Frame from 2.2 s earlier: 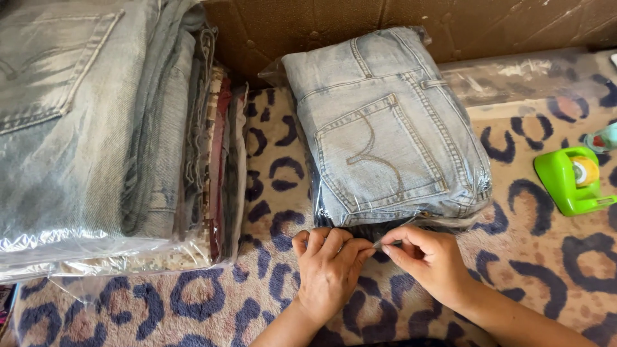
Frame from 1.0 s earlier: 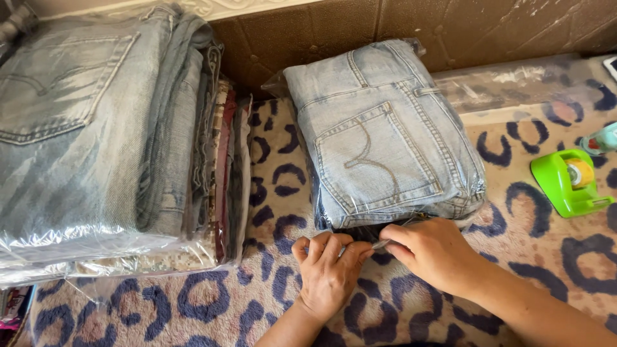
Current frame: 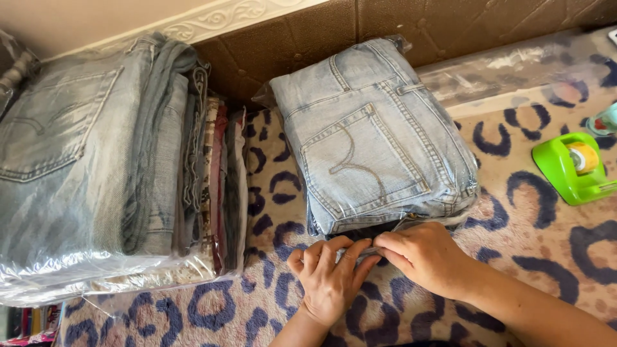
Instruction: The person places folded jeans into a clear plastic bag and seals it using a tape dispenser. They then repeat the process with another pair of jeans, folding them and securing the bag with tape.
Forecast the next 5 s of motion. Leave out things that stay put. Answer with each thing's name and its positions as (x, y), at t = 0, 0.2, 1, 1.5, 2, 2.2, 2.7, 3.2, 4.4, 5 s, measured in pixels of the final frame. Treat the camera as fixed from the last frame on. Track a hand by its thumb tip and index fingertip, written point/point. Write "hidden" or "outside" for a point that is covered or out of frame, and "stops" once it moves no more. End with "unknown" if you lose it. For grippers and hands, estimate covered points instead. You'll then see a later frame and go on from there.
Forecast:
folded light blue jeans in clear plastic bag: (373, 142) (374, 141) (373, 140) (373, 140) (374, 141) (374, 143) (375, 144) (354, 188) (396, 185) (388, 182)
left hand: (380, 254)/(367, 239) (379, 249)/(367, 245) (379, 258)/(363, 243) (370, 250)/(362, 248) (373, 251)/(360, 245) (371, 256)/(361, 239) (363, 231)/(289, 194) (292, 267)/(229, 250) (307, 203)/(269, 186) (358, 247)/(320, 188)
right hand: (380, 248)/(385, 252) (383, 247)/(390, 253) (379, 247)/(388, 256) (382, 247)/(375, 237) (373, 244)/(375, 244) (399, 235)/(388, 212) (459, 155)/(450, 130) (437, 266)/(430, 218) (438, 269)/(441, 278) (383, 297)/(376, 293)

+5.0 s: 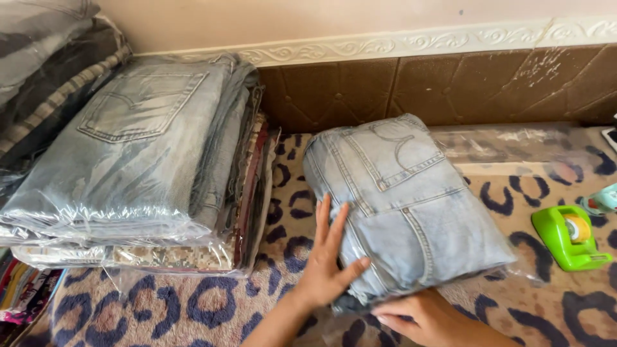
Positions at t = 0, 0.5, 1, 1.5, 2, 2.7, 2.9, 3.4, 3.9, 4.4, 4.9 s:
folded light blue jeans in clear plastic bag: (403, 210) (390, 178) (386, 180) (383, 180) (386, 183) (389, 179) (391, 178) (384, 182) stops
left hand: (371, 259)/(345, 202) (341, 234)/(313, 182) (292, 270)/(288, 281) (434, 269)/(466, 225) (473, 249)/(468, 268) (410, 262)/(418, 254) (403, 280)/(411, 272) (401, 275)/(405, 270) stops
right hand: (381, 319)/(373, 316) (361, 291)/(350, 278) (479, 278)/(483, 279) (475, 280)/(478, 281) (459, 287)/(479, 307) (429, 277)/(427, 278) (440, 294)/(443, 293) (604, 251)/(599, 251) (595, 252)/(588, 251) (591, 249)/(587, 252) (606, 261)/(597, 259)

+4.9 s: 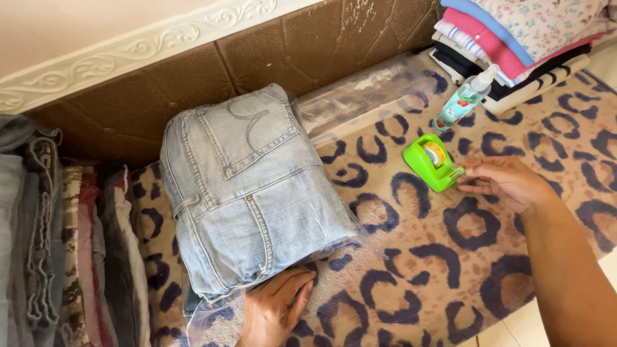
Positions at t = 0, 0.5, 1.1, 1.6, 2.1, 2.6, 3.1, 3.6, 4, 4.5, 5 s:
strip of clear tape: hidden (461, 176) (465, 178) (460, 179) (463, 180) (399, 248) (385, 256) (387, 261) (382, 265) (353, 267) (322, 259)
left hand: (310, 282)/(312, 275) (311, 282)/(314, 275) (311, 282)/(314, 274) (311, 282)/(314, 274) (313, 284)/(315, 275) (370, 232)/(378, 231) (382, 232)/(385, 241) (385, 242)/(387, 250) (382, 250)/(374, 263) (332, 252)/(351, 214) (249, 264)/(241, 244)
right hand: (468, 171)/(462, 172) (472, 175)/(462, 179) (468, 184)/(470, 185) (460, 184)/(462, 185) (468, 182)/(468, 183) (409, 250)/(413, 254) (393, 265)/(394, 268) (387, 268)/(388, 272) (382, 273)/(384, 277) (358, 285)/(359, 288) (325, 267)/(324, 270)

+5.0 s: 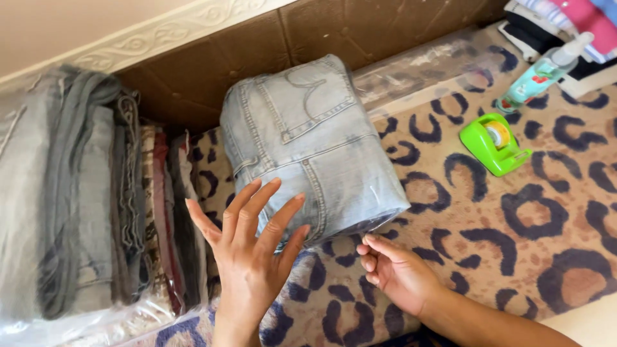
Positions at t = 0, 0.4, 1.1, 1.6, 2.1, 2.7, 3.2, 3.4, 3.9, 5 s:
folded light blue jeans in clear plastic bag: (310, 154) (313, 154) (315, 152) (328, 153) (329, 153) (330, 154) (330, 150) (331, 149) (333, 153) (319, 155)
left hand: (307, 220)/(302, 199) (301, 221)/(296, 202) (268, 284)/(242, 290) (324, 314)/(309, 320) (317, 277)/(305, 274) (314, 293)/(312, 288) (329, 279)/(317, 296) (328, 275)/(322, 286) (324, 277)/(315, 283) (335, 268)/(340, 263)
right hand: (369, 240)/(368, 243) (359, 230)/(362, 238) (364, 240)/(358, 233) (378, 259)/(384, 259) (326, 321)/(343, 302) (329, 295)/(337, 295) (336, 297)/(351, 284) (336, 286)/(345, 288) (352, 255)/(348, 261) (543, 145)/(541, 139)

